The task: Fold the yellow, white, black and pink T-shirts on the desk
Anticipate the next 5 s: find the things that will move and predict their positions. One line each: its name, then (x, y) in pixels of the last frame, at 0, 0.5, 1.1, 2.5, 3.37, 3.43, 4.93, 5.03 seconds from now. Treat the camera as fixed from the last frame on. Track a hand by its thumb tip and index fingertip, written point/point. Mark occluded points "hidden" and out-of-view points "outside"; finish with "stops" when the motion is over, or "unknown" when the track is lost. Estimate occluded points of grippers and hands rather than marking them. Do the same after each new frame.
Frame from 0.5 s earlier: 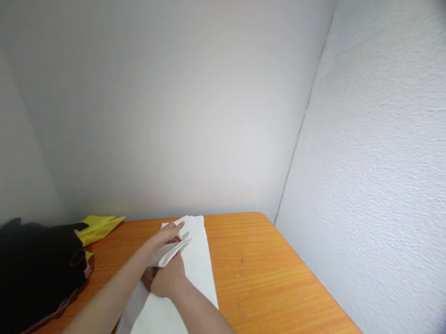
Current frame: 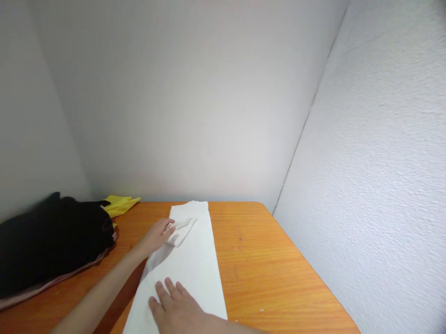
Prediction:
white T-shirt: (186, 271) (182, 288) (185, 270) (176, 301) (176, 301) (176, 301) (183, 280) (183, 270)
left hand: (176, 227)/(175, 224) (167, 244)/(173, 245) (156, 259)/(174, 249) (167, 312)/(175, 279) outside outside (152, 237)/(151, 240) (160, 226)/(159, 228)
right hand: outside/(149, 295) (182, 225)/(182, 219) (181, 231)/(182, 220) outside/(193, 285) outside outside (221, 240)/(221, 248) (214, 224)/(215, 232)

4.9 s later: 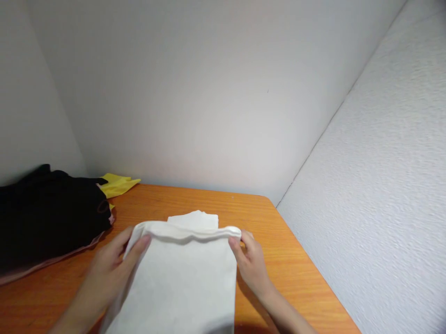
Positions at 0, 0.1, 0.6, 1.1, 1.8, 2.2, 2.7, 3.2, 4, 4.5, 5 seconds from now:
white T-shirt: (185, 274) (184, 261) (187, 267) (187, 267) (187, 267) (188, 273) (189, 274) (191, 274) (196, 316) (201, 326) (215, 247)
left hand: (154, 229)/(152, 230) (162, 216)/(161, 217) (187, 242)/(185, 224) (186, 261)/(181, 239) (150, 252)/(150, 252) (163, 239)/(159, 242) (132, 274)/(141, 264) (172, 254)/(170, 249) (171, 277)/(175, 272) unknown
right hand: (232, 240)/(230, 247) (222, 219)/(222, 227) (192, 243)/(204, 223) (192, 264)/(205, 238) (212, 251)/(218, 236) (218, 237)/(219, 231) (234, 316)/(227, 294) (199, 241)/(201, 242) (198, 273)/(208, 272) unknown

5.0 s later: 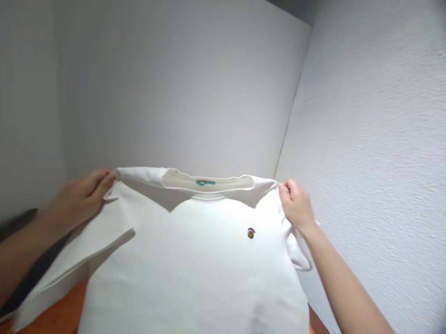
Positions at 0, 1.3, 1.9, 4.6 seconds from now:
white T-shirt: (195, 269) (189, 291) (189, 291) (178, 288)
right hand: (279, 187)/(280, 194) (218, 233)/(222, 225) (223, 275)/(228, 256) (188, 219)/(192, 218)

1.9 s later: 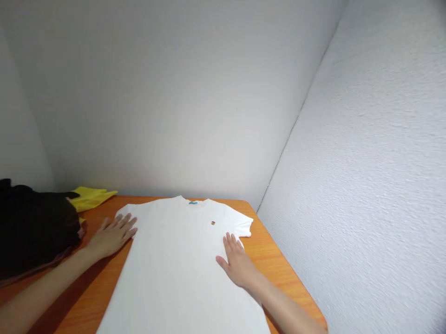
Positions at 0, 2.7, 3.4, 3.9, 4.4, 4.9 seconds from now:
white T-shirt: (185, 264) (173, 261) (170, 246) (170, 249) (157, 259) (159, 268)
right hand: (218, 255)/(224, 237) (183, 199)/(188, 198) (196, 205)/(198, 202) (201, 199)/(201, 195) (191, 220)/(191, 217) outside

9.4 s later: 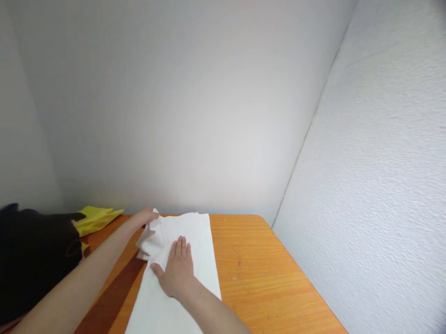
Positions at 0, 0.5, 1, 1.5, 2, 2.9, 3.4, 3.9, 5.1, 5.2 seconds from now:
white T-shirt: (179, 280) (186, 289) (186, 286) (185, 307) (185, 307) (185, 307) outside outside outside outside
left hand: (167, 212)/(162, 222) (166, 271)/(168, 258) (151, 277)/(158, 268) (157, 277)/(168, 258) (147, 288)/(158, 262) outside unknown
right hand: (150, 268)/(175, 244) (173, 284)/(176, 277) (193, 232)/(195, 230) (168, 251)/(176, 233) (174, 255)/(181, 235) outside outside outside (186, 284)/(196, 259) (186, 284)/(196, 259)

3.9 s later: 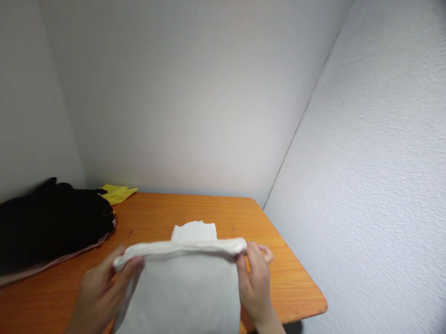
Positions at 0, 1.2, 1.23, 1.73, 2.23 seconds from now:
white T-shirt: (186, 278) (190, 267) (190, 267) (186, 286) (201, 283)
left hand: (147, 246)/(140, 256) (191, 241)/(192, 229) (191, 241)/(192, 229) (184, 252)/(180, 240) (208, 239)/(200, 244)
right hand: (237, 257)/(233, 260) (193, 238)/(200, 224) (193, 238)/(200, 224) (205, 256)/(209, 242) (238, 296)/(240, 284)

